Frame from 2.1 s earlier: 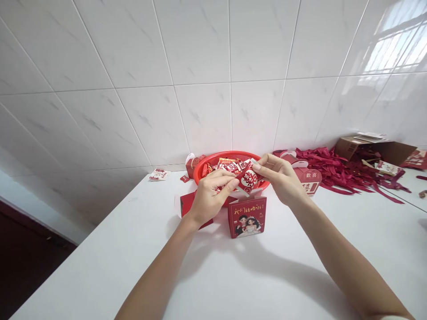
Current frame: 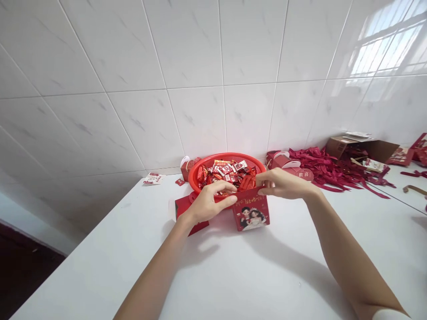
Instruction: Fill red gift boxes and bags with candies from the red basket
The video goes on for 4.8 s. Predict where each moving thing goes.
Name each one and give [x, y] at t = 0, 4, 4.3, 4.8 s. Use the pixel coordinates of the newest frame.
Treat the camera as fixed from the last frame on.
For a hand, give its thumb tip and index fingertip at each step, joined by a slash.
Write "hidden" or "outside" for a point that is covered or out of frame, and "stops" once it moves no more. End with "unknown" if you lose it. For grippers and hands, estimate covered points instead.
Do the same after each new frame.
red gift bag with couple picture: [252, 211] [311, 166] stops
red gift box with gold emblem: [189, 214] [213, 238] [211, 240] [218, 240]
left hand: [235, 198]/[236, 195] [204, 206]/[193, 213] [198, 210]/[193, 215] [193, 221]/[191, 224]
right hand: [261, 191]/[265, 192] [220, 221]/[222, 233] [225, 243]/[228, 239] [235, 245]/[230, 223]

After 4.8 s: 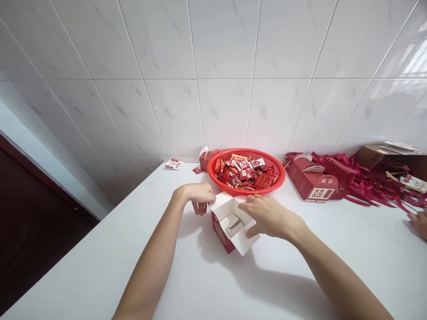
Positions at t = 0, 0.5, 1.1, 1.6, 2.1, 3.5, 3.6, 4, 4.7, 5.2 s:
red gift box with gold emblem: [232, 228] [240, 217] stops
left hand: [211, 207]/[209, 209] [214, 175]/[208, 184] [237, 172]/[232, 177] [235, 191]/[234, 176] [227, 188]/[235, 178] [245, 162]/[240, 166] [245, 158]/[240, 167] [247, 168]/[242, 163] [247, 172]/[247, 164] [235, 184]/[251, 181]
right hand: [248, 236]/[245, 215] [256, 193]/[254, 191] [250, 175]/[251, 177] [247, 189]/[248, 185] [244, 194]/[244, 187] [248, 174]/[245, 169] [248, 174]/[244, 166] [248, 170]/[243, 160] [248, 171]/[247, 169] [255, 162]/[256, 163]

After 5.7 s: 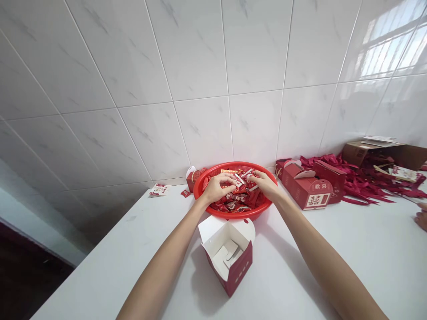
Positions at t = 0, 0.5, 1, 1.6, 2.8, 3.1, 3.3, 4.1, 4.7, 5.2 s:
red gift box with gold emblem: [228, 258] [228, 258] [228, 258] [228, 258] [228, 258] [228, 258] [228, 258] [228, 258] [228, 258] [231, 269]
red candy packet with white emblem: hidden hidden hidden hidden [238, 185] [238, 183] [238, 182] [235, 177] [236, 262] [236, 262]
red and white candy packet: [248, 176] [249, 177] [254, 174] [253, 176] [257, 174] [256, 174] [255, 174] [254, 174] [252, 176] [234, 199]
left hand: [236, 188]/[236, 187] [240, 190]/[241, 185] [233, 206]/[242, 195] [238, 209]/[243, 189] [233, 177]/[227, 182] [234, 176]/[229, 181] [232, 176]/[228, 181] [239, 175]/[232, 180] [220, 221]/[220, 223] [217, 252]/[217, 237]
right hand: [245, 178]/[246, 177] [242, 188]/[242, 180] [246, 180]/[247, 174] [248, 179]/[247, 175] [250, 172]/[252, 171] [248, 174]/[250, 171] [248, 173]/[251, 172] [248, 175]/[249, 171] [247, 174]/[248, 173] [225, 211]/[228, 205]

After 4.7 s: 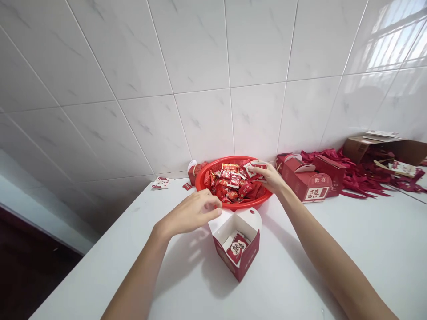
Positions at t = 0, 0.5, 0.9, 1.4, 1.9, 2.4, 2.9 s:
red gift box with gold emblem: [236, 246] [236, 250] [237, 251] [239, 253] [236, 258] [244, 256] [291, 231]
red and white candy packet: [252, 169] [235, 190] [236, 250] [236, 250] hidden hidden hidden
left hand: [221, 211]/[221, 214] [218, 239]/[218, 226] [218, 242]/[219, 226] [222, 263]/[223, 247] [231, 251]/[219, 236] [241, 247]/[230, 240] [244, 247]/[233, 243]
right hand: [247, 167]/[249, 166] [226, 202]/[229, 196] [230, 202]/[233, 202] [258, 239]/[260, 220] [251, 246]/[247, 241] [230, 271]/[240, 241] [282, 223]/[286, 209]

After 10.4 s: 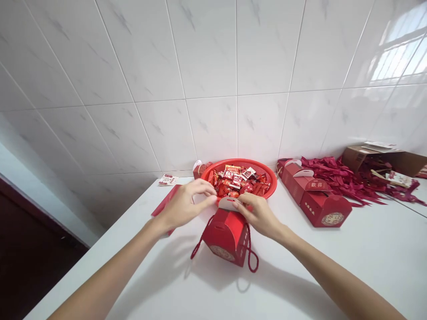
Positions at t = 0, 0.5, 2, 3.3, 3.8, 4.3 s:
red gift box with rope handles: [227, 236] [242, 235] [243, 243] [241, 237] stops
left hand: [216, 195]/[216, 199] [246, 207]/[244, 215] [215, 242]/[225, 233] [236, 190]/[237, 190] [246, 196]/[248, 189] [241, 180]/[244, 175]
right hand: [234, 201]/[244, 212] [252, 202]/[254, 205] [261, 255]/[252, 215] unknown

